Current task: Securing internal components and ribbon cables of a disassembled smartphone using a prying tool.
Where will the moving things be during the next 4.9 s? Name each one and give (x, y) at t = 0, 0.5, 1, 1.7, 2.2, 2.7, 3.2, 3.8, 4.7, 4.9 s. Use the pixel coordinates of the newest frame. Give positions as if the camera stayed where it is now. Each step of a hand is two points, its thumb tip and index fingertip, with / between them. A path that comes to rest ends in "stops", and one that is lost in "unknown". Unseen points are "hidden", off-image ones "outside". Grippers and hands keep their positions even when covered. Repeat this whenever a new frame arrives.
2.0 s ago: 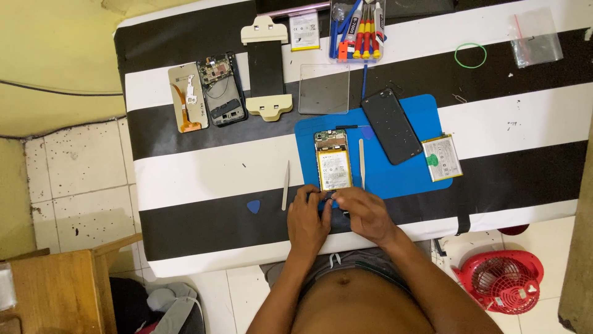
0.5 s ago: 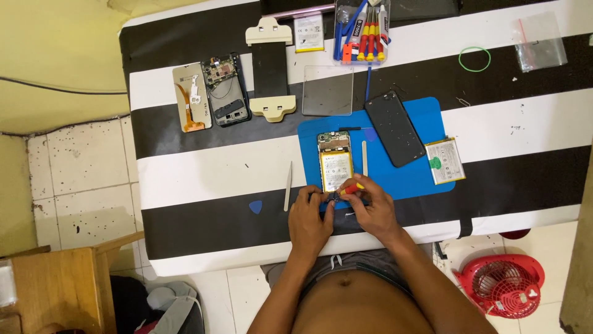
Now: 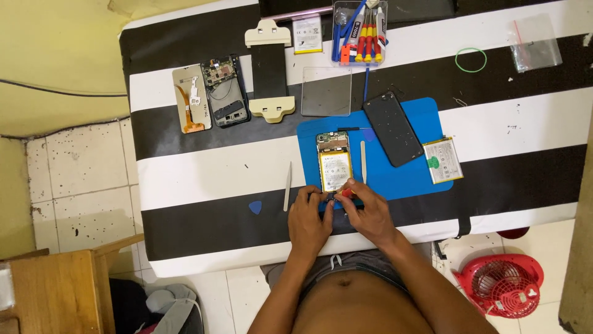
right hand: (342, 198)/(347, 179) (342, 199)/(330, 193) (347, 196)/(337, 189) (345, 195)/(348, 179) (339, 203)/(327, 195) (339, 202)/(333, 187) (343, 195)/(340, 180) (345, 193)/(338, 180) (340, 195)/(330, 184) (341, 195)/(332, 184)

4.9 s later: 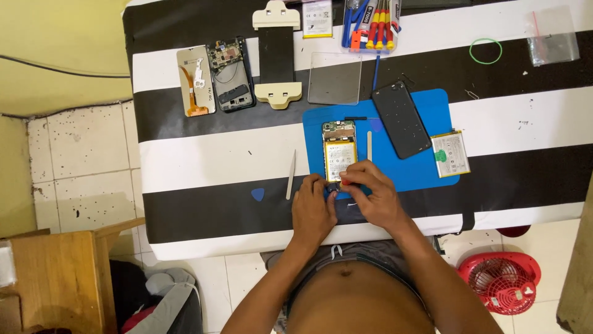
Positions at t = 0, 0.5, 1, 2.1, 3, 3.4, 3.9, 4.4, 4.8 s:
red and yellow screwdriver: (345, 183) (333, 185) (331, 187) (346, 236) (330, 239) (334, 224) (389, 192) (424, 174) (424, 174)
metal tweezers: (370, 150) (370, 150) (370, 150) (370, 150) (370, 150) (370, 150) (370, 150) (371, 153) (366, 164)
left hand: (334, 192)/(327, 186) (333, 193)/(327, 187) (333, 193)/(326, 186) (332, 194)/(327, 183) (325, 229)/(319, 228) (338, 230)/(329, 236) (336, 200)/(330, 186) (335, 196)/(329, 184) (337, 192)/(327, 184)
right hand: (346, 186)/(339, 174) (347, 184)/(332, 184) (343, 190)/(329, 189) (345, 212)/(327, 189) (346, 199)/(341, 193) (341, 224)/(334, 207) (381, 188)/(380, 171) (368, 158)/(376, 151) (364, 171)/(362, 159)

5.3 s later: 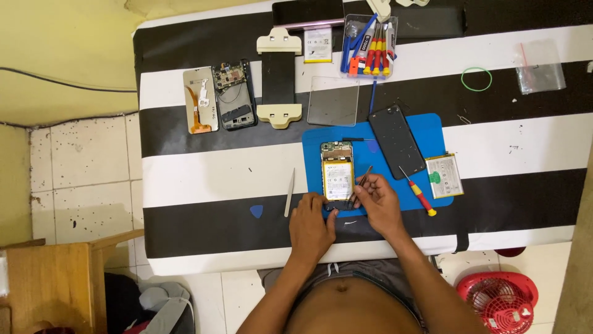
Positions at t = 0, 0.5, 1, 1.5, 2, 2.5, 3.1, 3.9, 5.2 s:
left hand: (335, 211)/(326, 204) (333, 210)/(324, 205) (334, 209)/(323, 205) (335, 209)/(323, 205) (334, 209)/(323, 204) (334, 209)/(324, 205) (333, 209)/(324, 204) (342, 155)/(338, 149) (334, 148)/(334, 145)
right hand: (358, 188)/(357, 182) (355, 187)/(356, 181) (357, 187)/(357, 181) (361, 185)/(364, 185) (360, 185)/(362, 182) (357, 181)/(358, 178) (348, 186)/(346, 179) (351, 179)/(351, 188) (344, 185)/(347, 193)

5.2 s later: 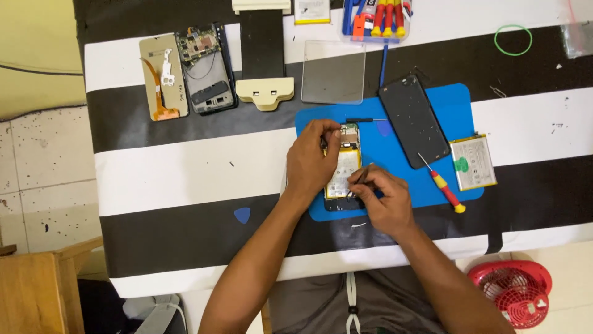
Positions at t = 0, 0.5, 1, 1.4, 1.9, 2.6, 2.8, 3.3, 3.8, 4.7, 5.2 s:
metal tweezers: (358, 182) (356, 182) (350, 175) (348, 178) (348, 173) (348, 172) (365, 172) (395, 223) (377, 231) (368, 235) (363, 234)
right hand: (351, 182)/(356, 192) (349, 183)/(353, 194) (343, 177)/(345, 184) (340, 178)/(344, 185) (342, 174)/(345, 181) (345, 174)/(348, 185) (358, 175)/(358, 182) (378, 217)/(378, 214) (360, 233)/(367, 225) (355, 236)/(361, 230) (354, 236)/(357, 228)

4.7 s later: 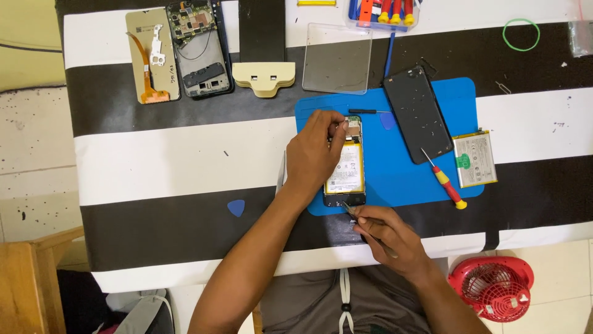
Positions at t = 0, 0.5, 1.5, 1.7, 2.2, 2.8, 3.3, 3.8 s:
metal tweezers: (370, 231) (364, 230) (375, 234) (370, 232) (372, 232) (377, 232) (390, 232) (451, 150)
small black phone speaker cover: (345, 199) (345, 199) (347, 200) (347, 200) (349, 203) (348, 202) (357, 202) (419, 120)
right hand: (355, 232)/(363, 226) (354, 232)/(358, 224) (361, 228)/(370, 227) (359, 230)/(366, 226) (360, 231)/(369, 231) (364, 232)/(371, 227) (376, 232)/(384, 228) (445, 142)/(449, 148)

